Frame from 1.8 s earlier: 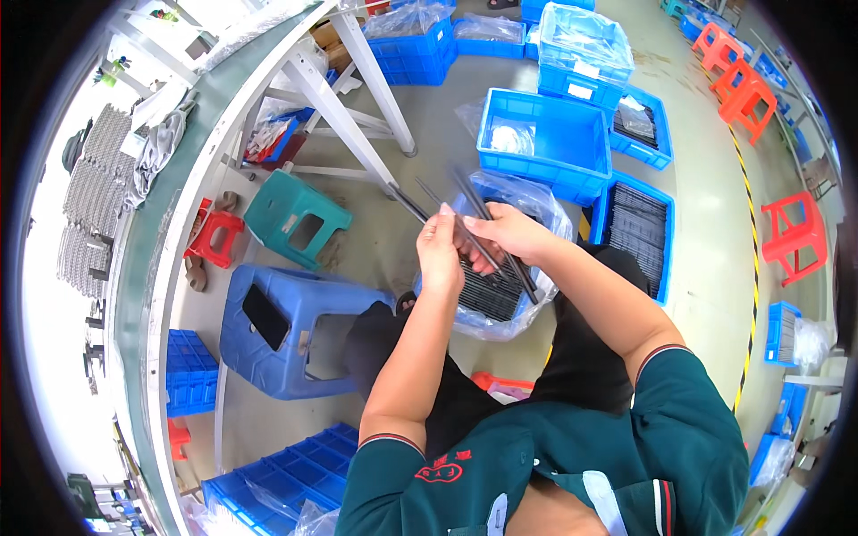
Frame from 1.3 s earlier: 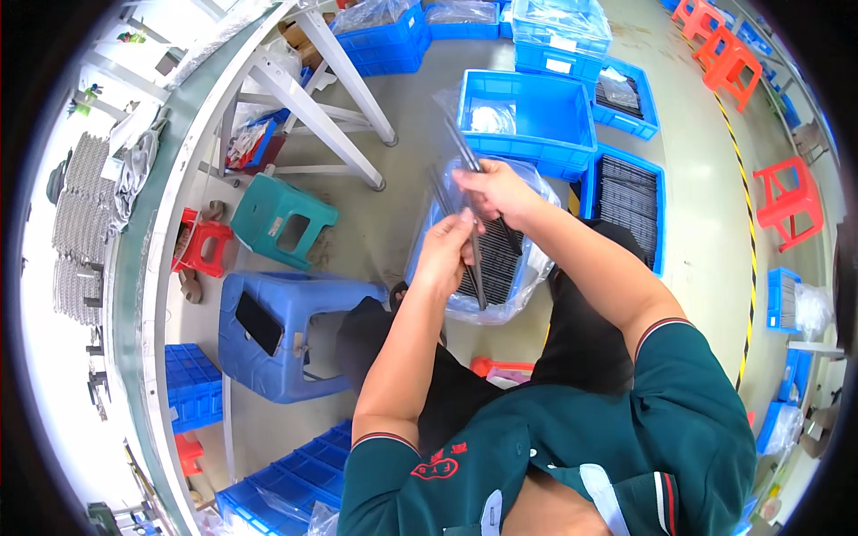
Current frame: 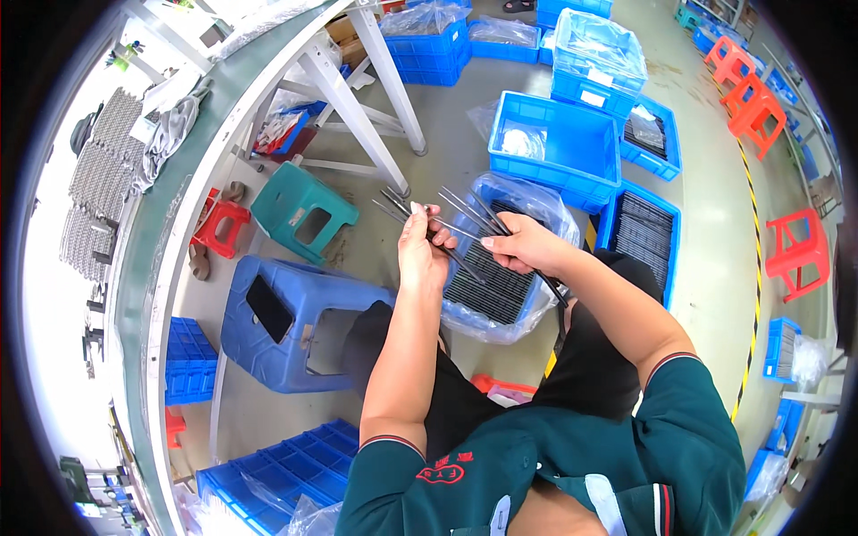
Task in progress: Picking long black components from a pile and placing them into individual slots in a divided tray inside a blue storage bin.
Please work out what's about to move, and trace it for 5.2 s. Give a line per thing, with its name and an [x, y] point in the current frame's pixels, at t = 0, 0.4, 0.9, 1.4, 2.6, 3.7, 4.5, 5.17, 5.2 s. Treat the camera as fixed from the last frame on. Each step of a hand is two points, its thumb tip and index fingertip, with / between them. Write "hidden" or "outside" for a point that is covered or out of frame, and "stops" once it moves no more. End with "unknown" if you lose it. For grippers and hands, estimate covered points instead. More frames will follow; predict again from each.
bundle of long black rods: [463, 244] [471, 243] [465, 242] [494, 275] [446, 243] [462, 250] [482, 253] [488, 268] [488, 270]
left hand: [413, 204]/[432, 213] [434, 203]/[453, 212] [452, 207]/[464, 226] [502, 245]/[503, 268] [418, 202]/[434, 214] [421, 199]/[440, 212] [475, 214]/[484, 234] [487, 233]/[495, 257] [485, 234]/[494, 257]

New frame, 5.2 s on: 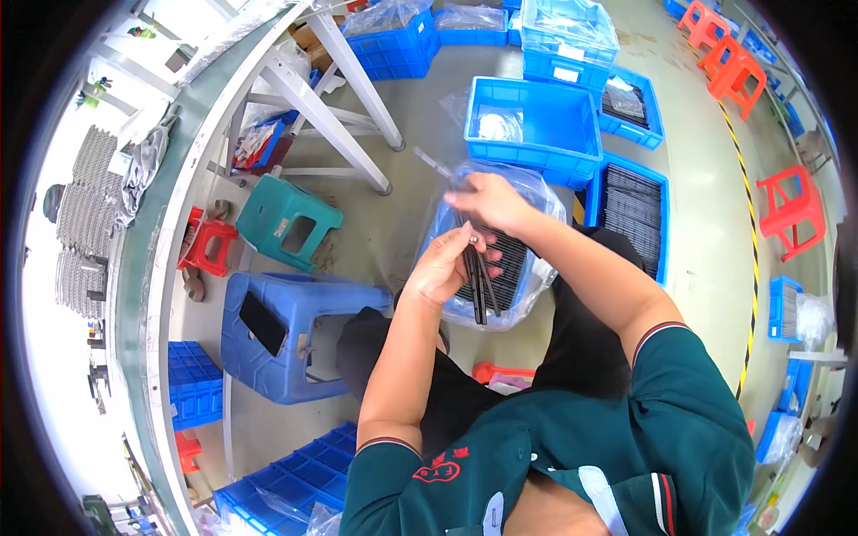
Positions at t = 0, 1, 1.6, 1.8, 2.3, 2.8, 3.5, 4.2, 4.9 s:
bundle of long black rods: [473, 260] [424, 235] [454, 235] [449, 232] [472, 256] [468, 248] [429, 239] [449, 244] [464, 257]
left hand: [466, 224]/[478, 246] [387, 203]/[410, 204] [440, 199]/[458, 214] [430, 200]/[445, 217] [469, 215]/[477, 236] [453, 216]/[470, 240] [396, 201]/[417, 207] [429, 202]/[442, 216] [463, 221]/[475, 245]
right hand: [453, 189]/[466, 195] [466, 234]/[466, 228] [456, 213]/[462, 220] [453, 215]/[457, 223] [467, 162]/[473, 172] [457, 178]/[473, 192] [465, 234]/[445, 208] [450, 204]/[451, 212] [504, 123]/[506, 139]

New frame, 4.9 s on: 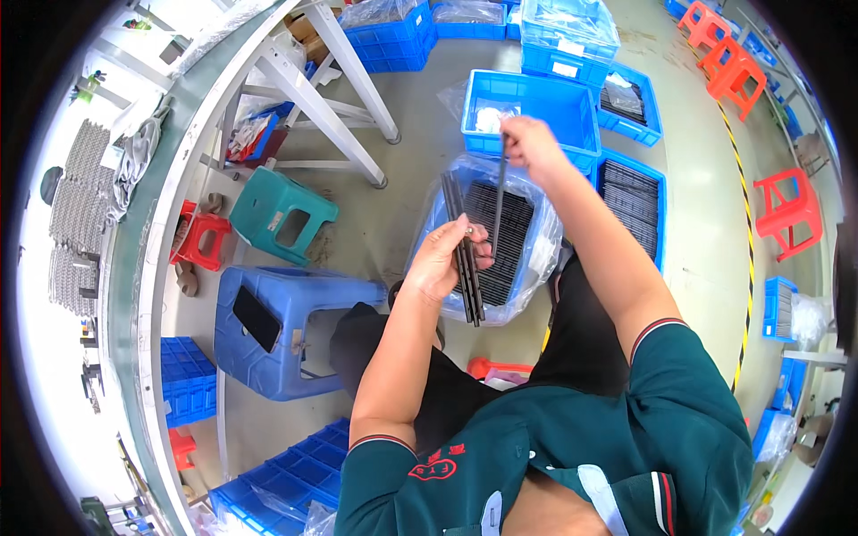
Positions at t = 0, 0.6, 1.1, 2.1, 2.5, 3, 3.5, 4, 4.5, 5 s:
bundle of long black rods: [463, 251] [464, 217] [497, 184] [500, 227] [501, 225] hidden hidden hidden hidden hidden
left hand: [462, 214]/[474, 238] [453, 177]/[468, 195] [374, 218]/[400, 231] [351, 227]/[389, 251] [359, 224]/[394, 250] [409, 196]/[431, 218] [439, 200]/[452, 217] [448, 205]/[458, 222] [445, 202]/[455, 219] [430, 198]/[442, 216]
right hand: [505, 115]/[506, 131] [437, 164]/[445, 189] [466, 172]/[480, 179] [496, 238]/[502, 227] [511, 232]/[512, 231] [595, 168]/[593, 162] [638, 264]/[640, 253] [636, 250]/[635, 236] [635, 246]/[635, 244] [616, 261]/[623, 265]

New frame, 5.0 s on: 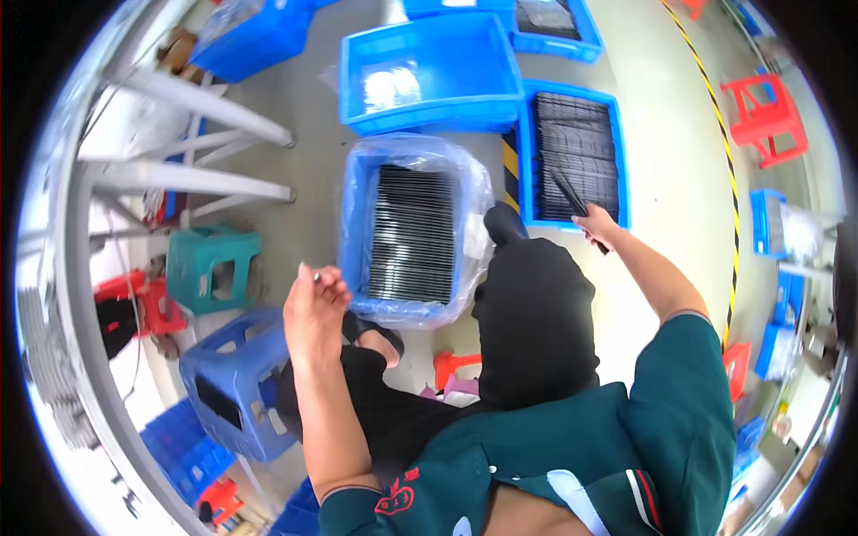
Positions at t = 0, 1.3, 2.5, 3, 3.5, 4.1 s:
bundle of long black rods: [581, 210] [340, 288] [394, 113] [326, 260] [336, 282] [345, 272]
left hand: [299, 268]/[322, 279] [247, 296]/[271, 292] [336, 320]/[360, 329] [327, 301]/[349, 312] [246, 295]/[267, 291] [293, 274]/[318, 285]
right hand: [572, 217]/[582, 218] [341, 316]/[353, 308] [353, 116]/[374, 134] [320, 284]/[336, 263] [340, 303]/[351, 281] [325, 281]/[343, 276]

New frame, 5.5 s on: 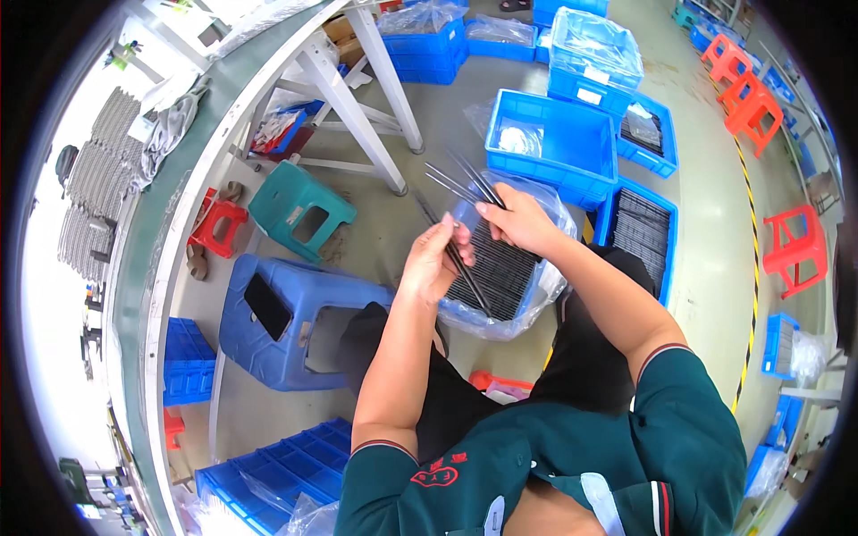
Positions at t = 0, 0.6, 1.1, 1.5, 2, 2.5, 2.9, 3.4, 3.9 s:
bundle of long black rods: [480, 221] [477, 236] [468, 236] [502, 241] [485, 261] [453, 239] [457, 239] [465, 243] [487, 273]
left hand: [444, 215]/[458, 231] [412, 198]/[433, 205] [449, 202]/[464, 220] [499, 235]/[504, 256] [482, 232]/[492, 255] [406, 203]/[425, 213] [417, 200]/[436, 210] [446, 201]/[459, 219] [495, 238]/[499, 265]
right hand: [479, 208]/[493, 215] [484, 237]/[498, 242] [483, 205]/[494, 210] [503, 169]/[512, 183] [472, 210]/[488, 223] [480, 226]/[489, 230] [484, 240]/[497, 241] [484, 203]/[490, 212] [546, 126]/[549, 142]

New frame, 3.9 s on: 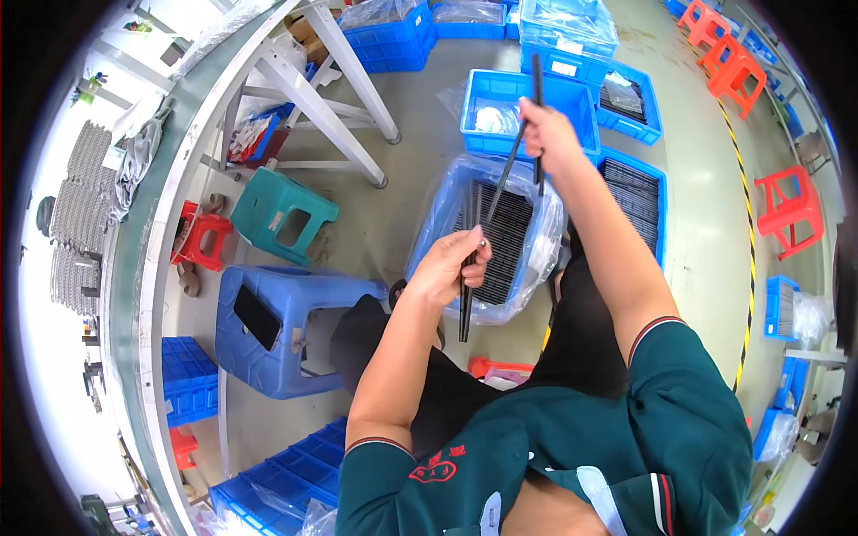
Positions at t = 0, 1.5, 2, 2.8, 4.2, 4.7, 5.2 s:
bundle of long black rods: [469, 261] [453, 233] [451, 240] [456, 250] [413, 239] stops
left hand: [473, 225]/[481, 252] [423, 195]/[439, 210] [436, 196]/[451, 217] [441, 210]/[459, 237] [387, 197]/[408, 199] [389, 196]/[404, 193] [387, 195]/[404, 193]
right hand: [517, 103]/[522, 120] [462, 217]/[467, 222] [465, 175]/[468, 185] [455, 180]/[467, 194] [472, 220]/[474, 222] [458, 226]/[460, 230] [458, 227]/[464, 233]

